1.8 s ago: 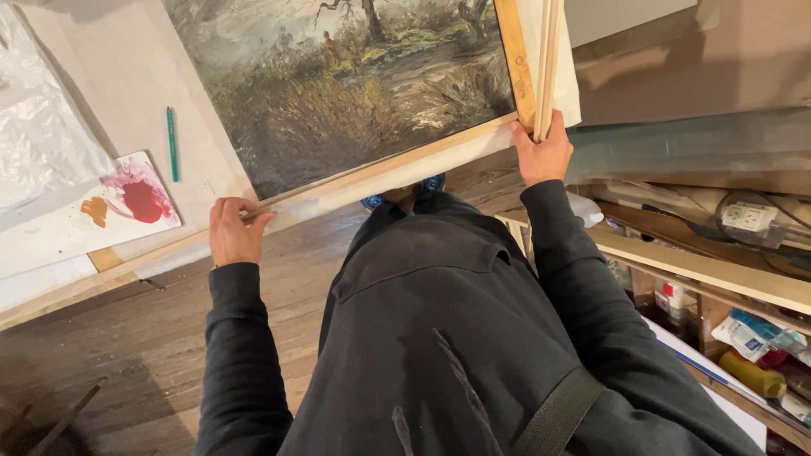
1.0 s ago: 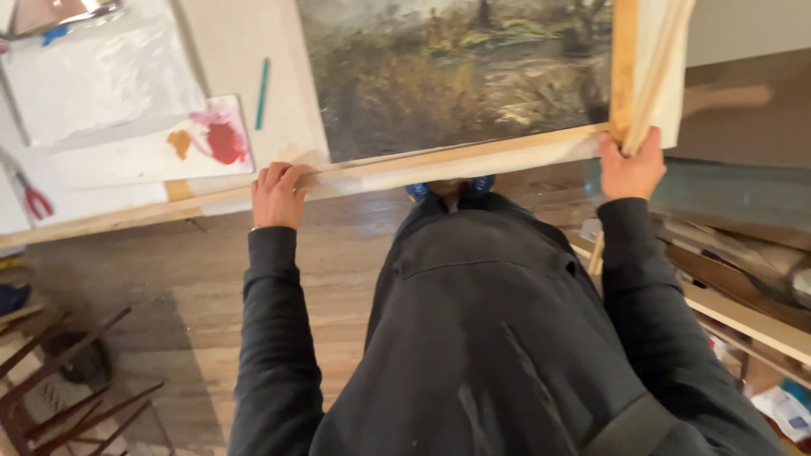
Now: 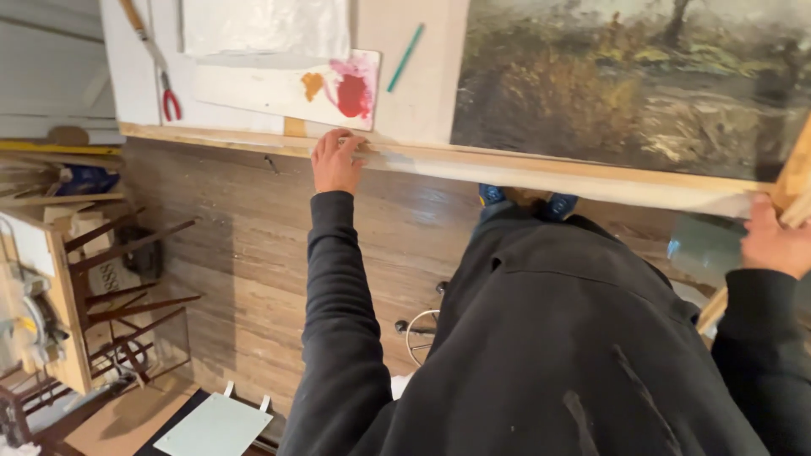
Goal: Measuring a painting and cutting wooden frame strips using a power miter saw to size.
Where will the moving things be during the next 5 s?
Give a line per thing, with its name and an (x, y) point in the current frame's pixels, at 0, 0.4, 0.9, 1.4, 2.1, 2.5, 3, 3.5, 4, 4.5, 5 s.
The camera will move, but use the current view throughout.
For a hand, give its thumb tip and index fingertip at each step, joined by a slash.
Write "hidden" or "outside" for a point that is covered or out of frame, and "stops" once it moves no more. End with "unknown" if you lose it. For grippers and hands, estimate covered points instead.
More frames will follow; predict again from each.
long pale wooden frame strip: (437, 152) (443, 153) (406, 149) (411, 149) (409, 153) (408, 154) (404, 153) (394, 154) (388, 157) stops
short pale wooden frame strip: (796, 213) (783, 220) outside (807, 186) outside outside outside outside (578, 105) (660, 150) outside
orange-brown wooden block: (798, 162) (798, 162) (798, 162) (798, 162) (798, 162) outside outside outside (518, 75) (354, 17) (345, 30)
left hand: (361, 164)/(361, 141) (348, 146)/(358, 138) (377, 161)/(379, 135) (443, 160)/(441, 132) (436, 158)/(438, 142) (435, 160)/(438, 148) (432, 160)/(434, 147) (441, 158)/(440, 138) (529, 104)/(534, 81) (345, 43)/(346, 18) (403, 66)/(398, 46)
right hand: (761, 209)/(774, 202) (751, 205)/(746, 208) (753, 200)/(779, 200) (750, 205)/(787, 201) (772, 195)/(803, 174) (778, 197)/(799, 178) (781, 190)/(808, 168) outside (600, 189)/(605, 162) (668, 178)/(656, 180) (782, 207)/(794, 187)

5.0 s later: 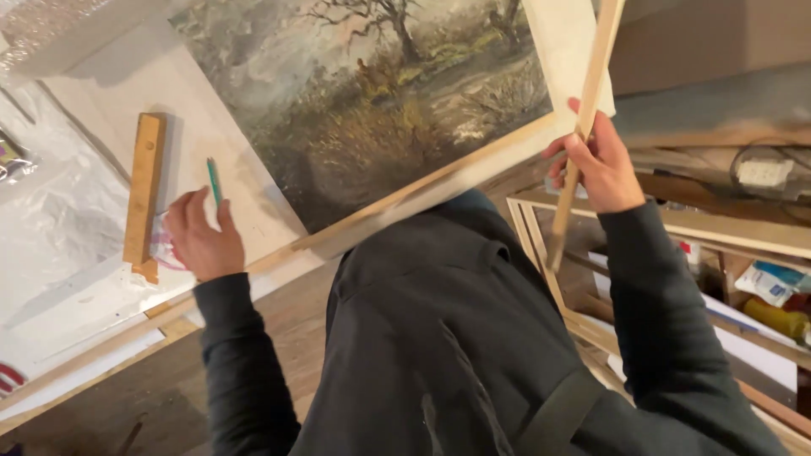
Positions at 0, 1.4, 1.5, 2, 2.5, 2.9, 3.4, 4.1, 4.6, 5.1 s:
long pale wooden frame strip: (272, 260) (272, 260) (272, 260) (285, 258) (283, 259) (283, 256) (287, 256) (287, 253) (286, 245) (285, 234)
short pale wooden frame strip: (587, 114) (638, 14) (613, 24) (562, 31) (565, 46) (556, 42) (551, 36) (560, 50) (567, 113) (454, 170)
left hand: (225, 203)/(207, 192) (296, 238)/(274, 232) (294, 243)/(274, 237) (305, 267)/(285, 239) (312, 263)/(292, 233) (310, 257)/(298, 230) (315, 256)/(305, 232) (295, 259)/(287, 250) (274, 259)/(266, 248) (268, 252)/(258, 240)
right hand: (571, 139)/(569, 116) outside outside (592, 26)/(587, 2) (600, 165)/(596, 124) (588, 137)/(577, 109) (568, 140)/(567, 95) (571, 60)/(580, 35) (539, 158)/(548, 138) (385, 236)/(376, 209)

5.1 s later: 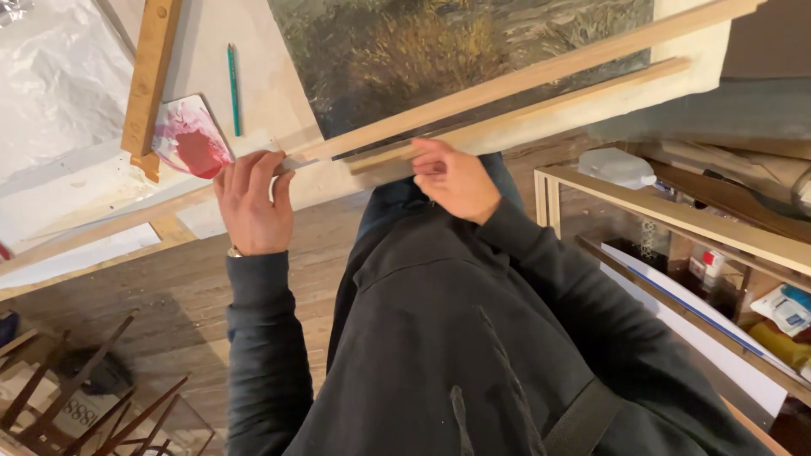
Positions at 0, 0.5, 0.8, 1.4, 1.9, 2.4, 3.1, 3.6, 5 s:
landscape painting with a tree: (450, 35) (450, 35) (450, 35) (450, 35) (450, 35) (450, 35) (450, 35) (450, 35) (476, 6)
long pale wooden frame strip: (304, 157) (319, 186) outside outside outside outside outside outside (736, 12)
short pale wooden frame strip: (520, 117) (522, 130) (522, 130) (536, 129) (523, 119) (505, 120) (506, 116) (488, 124) (465, 141)
left hand: (288, 172)/(279, 155) (291, 202)/(307, 171) (466, 131)/(507, 94) (477, 141)/(478, 86) (488, 144)/(488, 99) (389, 144)/(372, 110) (372, 155)/(347, 126) (363, 177)/(320, 147) (302, 142)/(299, 101)
right hand: (419, 180)/(414, 147) (507, 154)/(516, 124) (559, 197)/(567, 192) (681, 133)/(658, 158) (675, 131)/(657, 156) (667, 138)/(649, 162) (677, 151)/(660, 169) (692, 120)/(685, 129) (629, 137)/(630, 116)

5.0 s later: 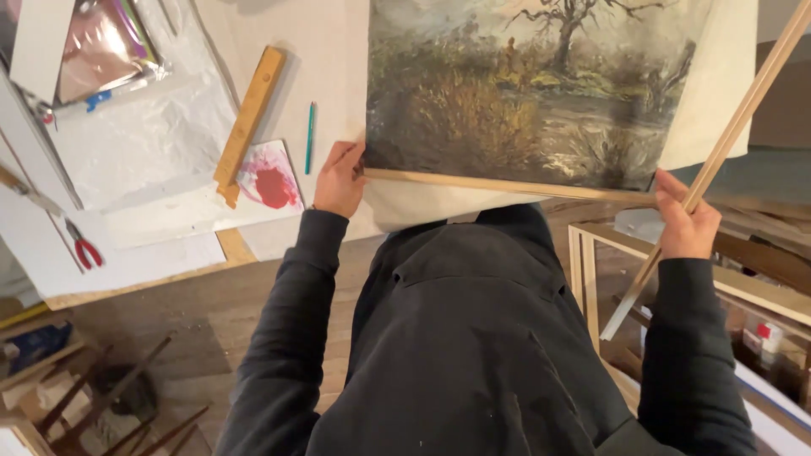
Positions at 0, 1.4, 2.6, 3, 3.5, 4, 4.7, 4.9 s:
landscape painting with a tree: (522, 76) (521, 69) (543, 60) (548, 71) (544, 54) (547, 46) (546, 56) (545, 57)
long pale wooden frame strip: (760, 86) (652, 143) outside outside outside outside outside outside
short pale wooden frame strip: (507, 186) (437, 153) (465, 129) (403, 147) (416, 105) (414, 90) (412, 102) (409, 104)
left hand: (363, 180)/(365, 146) (334, 79)/(346, 55) (517, 213)/(523, 206) (481, 210)/(468, 184) (460, 157)/(434, 122) (464, 159)/(435, 126) (462, 171)/(436, 137) (463, 175)/(436, 143)
right hand: (663, 191)/(665, 172) (556, 258)/(559, 236) (755, 64)/(754, 37) (734, 143)/(738, 108) (699, 168)/(708, 129) (684, 177)/(690, 184) (673, 193)/(687, 200) (675, 189)/(693, 196)

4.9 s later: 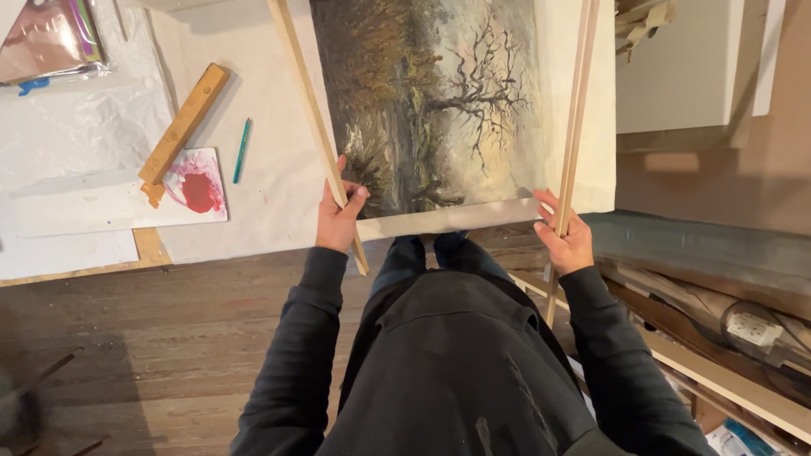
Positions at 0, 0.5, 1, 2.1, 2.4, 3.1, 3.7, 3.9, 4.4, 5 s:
long pale wooden frame strip: (583, 66) (583, 86) (578, 94) outside outside outside (324, 249) (273, 264) (302, 251) (297, 242)
short pale wooden frame strip: (317, 120) (321, 126) (318, 130) (468, 149) (549, 112) (557, 117) (557, 117) (557, 117) (557, 117) (556, 136)
left hand: (363, 191)/(341, 160) (366, 192)/(344, 161) (364, 189)/(344, 160) (446, 162)/(441, 141) (549, 83)/(556, 86) (616, 64)/(627, 38) (436, 256)/(446, 240) (330, 254)/(345, 240) (277, 245)/(288, 235) (290, 244)/(297, 228)
right hand: (541, 224)/(553, 231) (540, 225)/(553, 232) (538, 226)/(538, 205) (630, 270)/(633, 282) (628, 304)/(622, 298) (624, 308)/(620, 312) (569, 252)/(588, 248) (540, 256)/(557, 230) (543, 216)/(569, 189) (556, 203)/(568, 188)

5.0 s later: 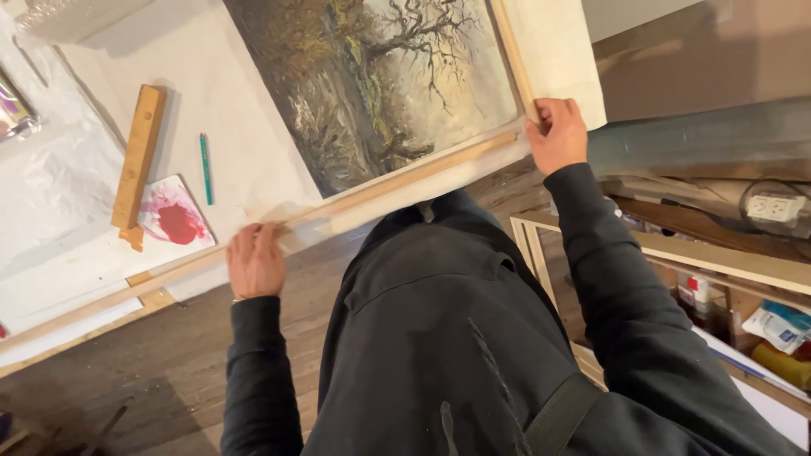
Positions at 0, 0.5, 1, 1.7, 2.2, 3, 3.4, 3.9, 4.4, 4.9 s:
long pale wooden frame strip: (260, 237) (239, 196) (305, 48) stops
short pale wooden frame strip: (513, 51) (496, 29) (491, 0) outside outside outside outside outside outside outside
orange-brown wooden block: (138, 158) (138, 158) (138, 158) (221, 12) outside outside outside outside outside outside
left hand: (270, 243)/(273, 225) (273, 234)/(274, 217) (238, 202)/(218, 183) (215, 64)/(182, 22) outside outside outside outside outside (229, 46)/(221, 34)
right hand: (532, 124)/(541, 104) (516, 141)/(523, 99) (517, 140)/(523, 96) (515, 141)/(519, 97) (512, 144)/(516, 99) (519, 134)/(521, 93) (505, 63)/(523, 15) outside outside outside

